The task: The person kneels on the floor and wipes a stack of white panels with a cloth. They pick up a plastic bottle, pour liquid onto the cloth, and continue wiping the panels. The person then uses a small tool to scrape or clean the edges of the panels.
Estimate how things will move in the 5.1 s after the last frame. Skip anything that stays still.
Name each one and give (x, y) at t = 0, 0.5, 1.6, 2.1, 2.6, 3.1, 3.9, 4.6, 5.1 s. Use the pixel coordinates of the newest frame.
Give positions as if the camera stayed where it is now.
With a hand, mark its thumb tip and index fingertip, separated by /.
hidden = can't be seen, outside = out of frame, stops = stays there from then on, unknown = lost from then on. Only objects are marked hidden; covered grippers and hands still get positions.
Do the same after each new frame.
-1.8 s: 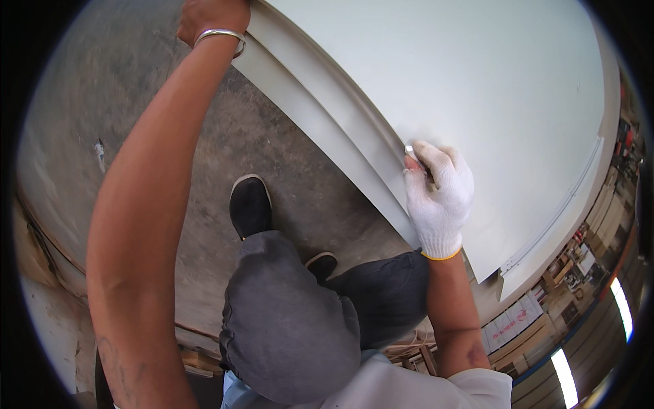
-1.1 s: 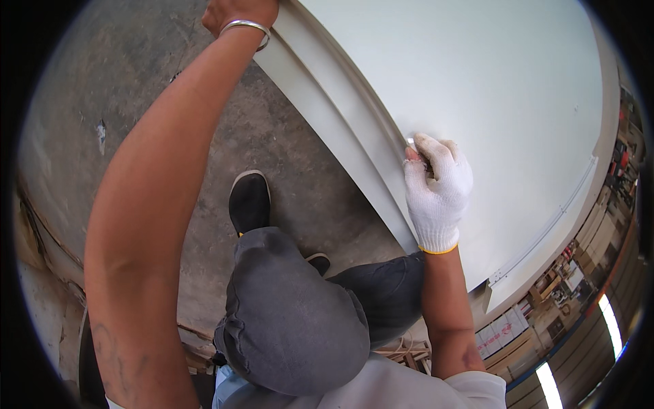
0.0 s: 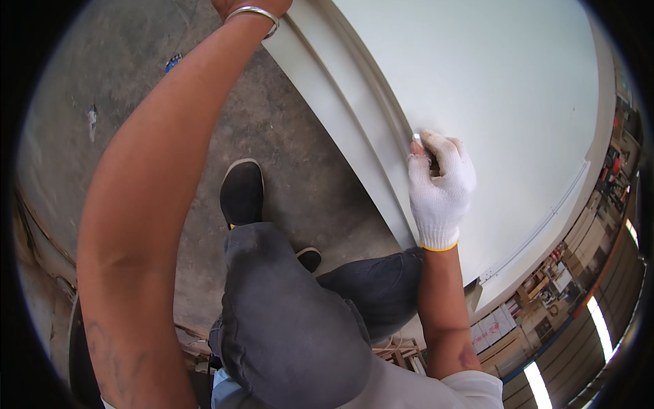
small white scraping tool: (417, 138) (419, 143) (417, 133) (413, 123) (409, 122) (397, 95) (393, 85) (386, 80) (369, 48)
right hand: (419, 146)/(423, 138) (416, 149)/(424, 137) (414, 138)/(421, 125) (415, 136)/(418, 123) (410, 138)/(414, 124) (399, 105)/(402, 92) (395, 96)/(399, 84) (389, 87)/(391, 76) (378, 64)/(381, 53)

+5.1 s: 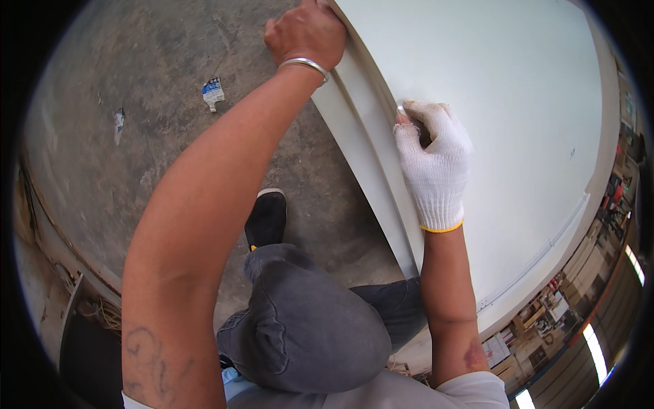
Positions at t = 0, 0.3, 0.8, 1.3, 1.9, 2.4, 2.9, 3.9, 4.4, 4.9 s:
small white scraping tool: (401, 109) (402, 110) (388, 81) (386, 78) (372, 50) (356, 25) (355, 24) (346, 12) (362, 49) (370, 51)
left hand: (315, 9)/(308, 14) (315, 9)/(310, 14) (325, 6)/(321, 19) (326, 8)/(323, 22) (331, 8)/(326, 23) (332, 9)/(329, 22) (332, 11)/(329, 24) (328, 7)/(324, 20) stops
right hand: (407, 125)/(410, 115) (408, 125)/(410, 114) (391, 91)/(394, 83) (390, 90)/(393, 82) (371, 50)/(375, 47) (364, 37)/(370, 28) (356, 24)/(362, 17) (353, 26)/(362, 20) (362, 44)/(369, 40) (371, 53)/(377, 49)

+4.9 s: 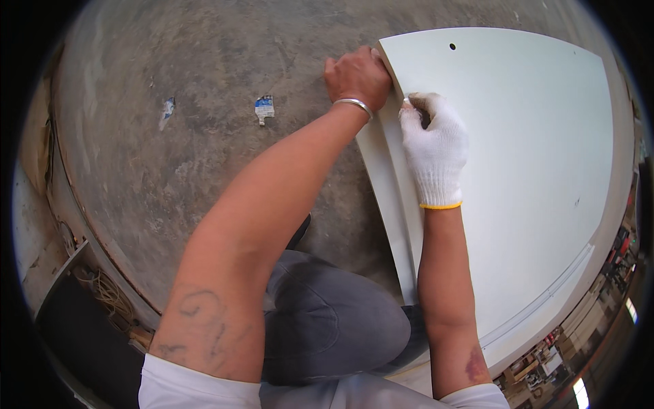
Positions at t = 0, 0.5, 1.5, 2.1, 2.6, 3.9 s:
small white scraping tool: (407, 100) (410, 91) (406, 243) (396, 256) (416, 265) (428, 246)
left hand: (375, 52)/(370, 63) (381, 54)/(376, 62) (361, 54)/(354, 57) (342, 41)/(332, 42) (330, 30)/(325, 30) (331, 31)/(323, 30)
right hand: (408, 102)/(412, 99) (408, 87)/(413, 86) (403, 246)/(405, 235) (397, 254)/(397, 248) (415, 267)/(418, 257) (422, 249)/(436, 244)

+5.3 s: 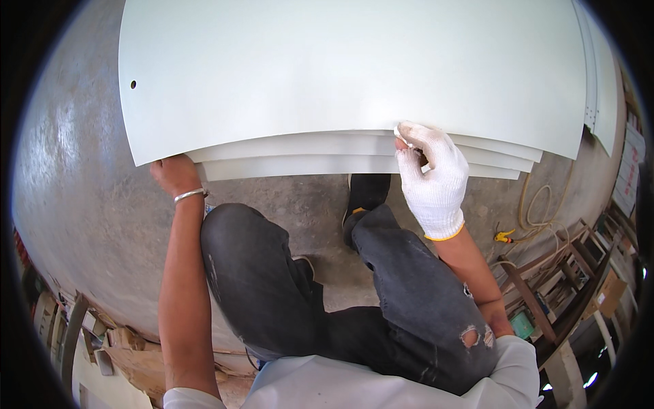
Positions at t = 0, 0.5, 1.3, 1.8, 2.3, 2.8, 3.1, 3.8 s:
small white scraping tool: (400, 135) (414, 142) (391, 127) (394, 129) (387, 129) (393, 130) (390, 128) (371, 127)
right hand: (401, 141)/(401, 126) (415, 149)/(418, 137) (409, 134)/(398, 121) (407, 135)/(395, 122) (407, 134)/(394, 122) (405, 137)/(391, 125) (399, 135)/(386, 123) (391, 134)/(374, 123)

